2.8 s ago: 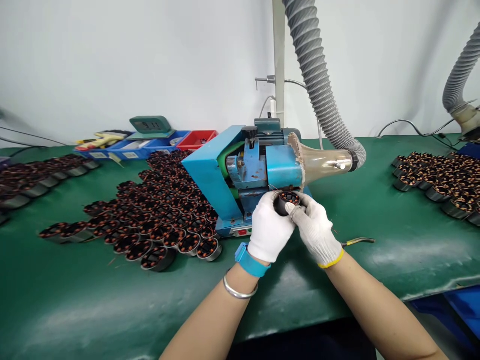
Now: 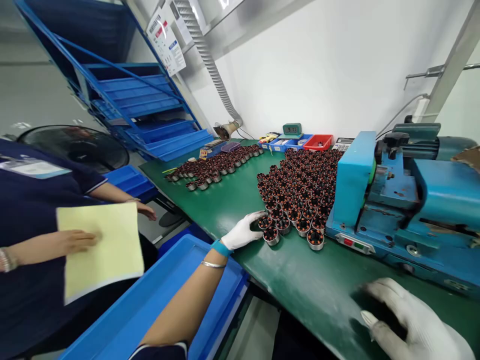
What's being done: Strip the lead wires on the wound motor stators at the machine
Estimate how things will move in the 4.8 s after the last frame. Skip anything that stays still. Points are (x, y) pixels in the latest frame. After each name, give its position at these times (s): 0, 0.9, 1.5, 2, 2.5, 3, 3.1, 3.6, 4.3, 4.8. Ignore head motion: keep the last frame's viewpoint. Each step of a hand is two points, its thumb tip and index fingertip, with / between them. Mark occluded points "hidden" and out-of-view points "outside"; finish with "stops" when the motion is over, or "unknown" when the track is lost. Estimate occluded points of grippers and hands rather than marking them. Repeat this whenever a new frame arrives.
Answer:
black copper-wound motor stator: (265, 222) (380, 296) (425, 256) (442, 245) (425, 262) (423, 261) (420, 263) (412, 258) (435, 243) (441, 240)
left hand: (262, 235)/(264, 214) (365, 290)/(389, 278) (445, 282)/(416, 241) (460, 266)/(432, 234) (439, 276)/(414, 243) (417, 269)/(425, 239) (413, 270)/(427, 246) (413, 271)/(420, 242) (463, 263)/(437, 233) (462, 263)/(441, 236)
right hand: (366, 312)/(362, 292) (402, 296)/(392, 286) (419, 271)/(421, 242) (439, 249)/(426, 234) (426, 285)/(434, 251) (454, 279)/(440, 283) (476, 272)/(458, 288) outside (458, 254)/(438, 237) (467, 256)/(442, 238)

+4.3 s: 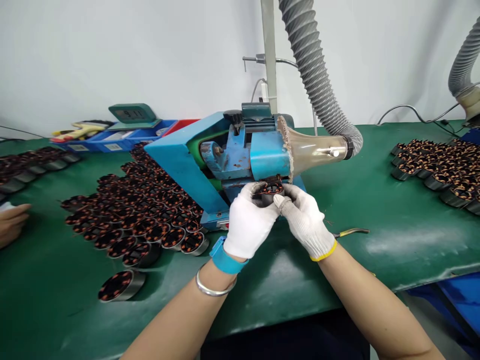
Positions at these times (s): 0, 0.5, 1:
black copper-wound motor stator: (269, 193) (271, 190) (273, 211)
left hand: (283, 199)/(272, 185) (283, 199)/(274, 186) (285, 217)/(275, 199)
right hand: (276, 195)/(271, 188) (279, 194)/(274, 188) (284, 200)/(283, 199)

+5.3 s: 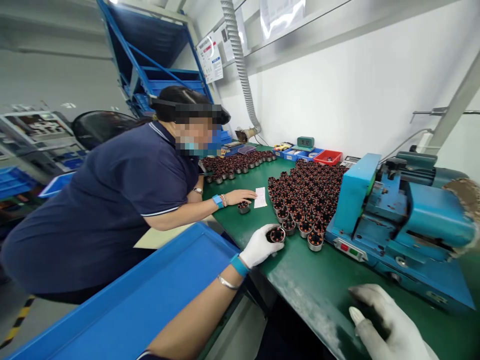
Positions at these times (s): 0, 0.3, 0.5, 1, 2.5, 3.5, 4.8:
black copper-wound motor stator: (276, 236) (334, 283) (395, 285) (392, 285) (408, 266) (381, 266) (406, 264)
left hand: (284, 245)/(283, 228) (340, 306)/(343, 269) (385, 294)/(395, 257) (366, 221)/(362, 245) (413, 294)/(412, 247) (405, 279)/(388, 251) (431, 285)/(411, 254)
right hand: (355, 306)/(351, 295) (358, 328)/(357, 268) (391, 300)/(391, 255) (385, 294)/(395, 264) (408, 275)/(416, 246) (439, 261)/(432, 266) (431, 267)/(426, 257)

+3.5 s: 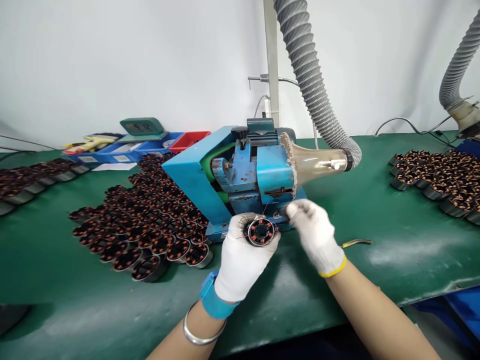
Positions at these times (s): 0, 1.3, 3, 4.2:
black copper-wound motor stator: (260, 232) (270, 216) (274, 201) (272, 203)
left hand: (274, 232)/(257, 219) (288, 223)/(272, 208) (293, 214)/(275, 200) (285, 214)/(271, 200)
right hand: (282, 206)/(284, 210) (279, 214)/(279, 205) (284, 209)/(281, 196) (270, 211)/(273, 195)

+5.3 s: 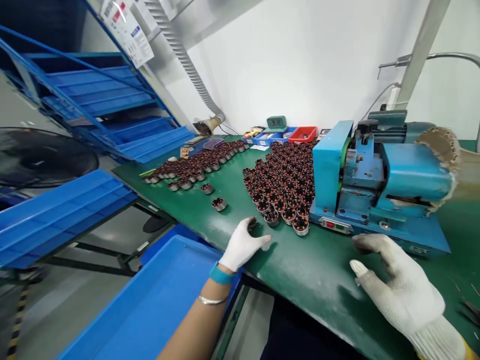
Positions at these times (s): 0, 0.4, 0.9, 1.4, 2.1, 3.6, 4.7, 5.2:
black copper-wound motor stator: (271, 217) (272, 226) (389, 223) (403, 218) (382, 225) (379, 229) (408, 218) (400, 233)
left hand: (268, 230)/(254, 215) (291, 229)/(279, 217) (402, 246)/(387, 214) (422, 239)/(403, 213) (393, 242)/(381, 212) (396, 235)/(382, 218) (419, 231)/(403, 211) (412, 246)/(388, 218)
right hand: (356, 262)/(357, 245) (342, 273)/(340, 253) (389, 235)/(392, 214) (409, 221)/(403, 210) (396, 243)/(408, 221) (405, 231)/(400, 238) (411, 221)/(405, 211) (400, 240)/(403, 219)

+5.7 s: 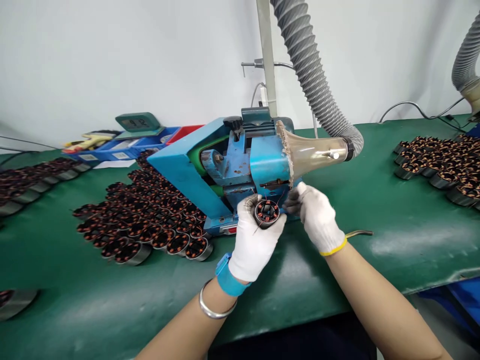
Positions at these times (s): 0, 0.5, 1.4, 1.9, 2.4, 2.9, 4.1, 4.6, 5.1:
black copper-wound motor stator: (266, 212) (266, 203) (264, 217) (149, 305) (51, 313) (26, 295) stops
black copper-wound motor stator: hidden hidden hidden (126, 255) (126, 255) (118, 256) (272, 201) (273, 196) (264, 212)
left hand: (282, 216)/(262, 199) (279, 205)/(265, 193) (279, 226)/(260, 203) (122, 313)/(179, 276) (69, 319)/(23, 329) (152, 251)/(126, 255) (278, 212)/(269, 193) (277, 205)/(268, 189) unknown
right hand: (294, 185)/(290, 197) (268, 199)/(265, 197) (262, 225)/(268, 206) (241, 279)/(239, 254) (244, 271)/(240, 254) (242, 271)/(239, 256) (264, 212)/(268, 197) (273, 204)/(271, 192) (262, 228)/(265, 203)

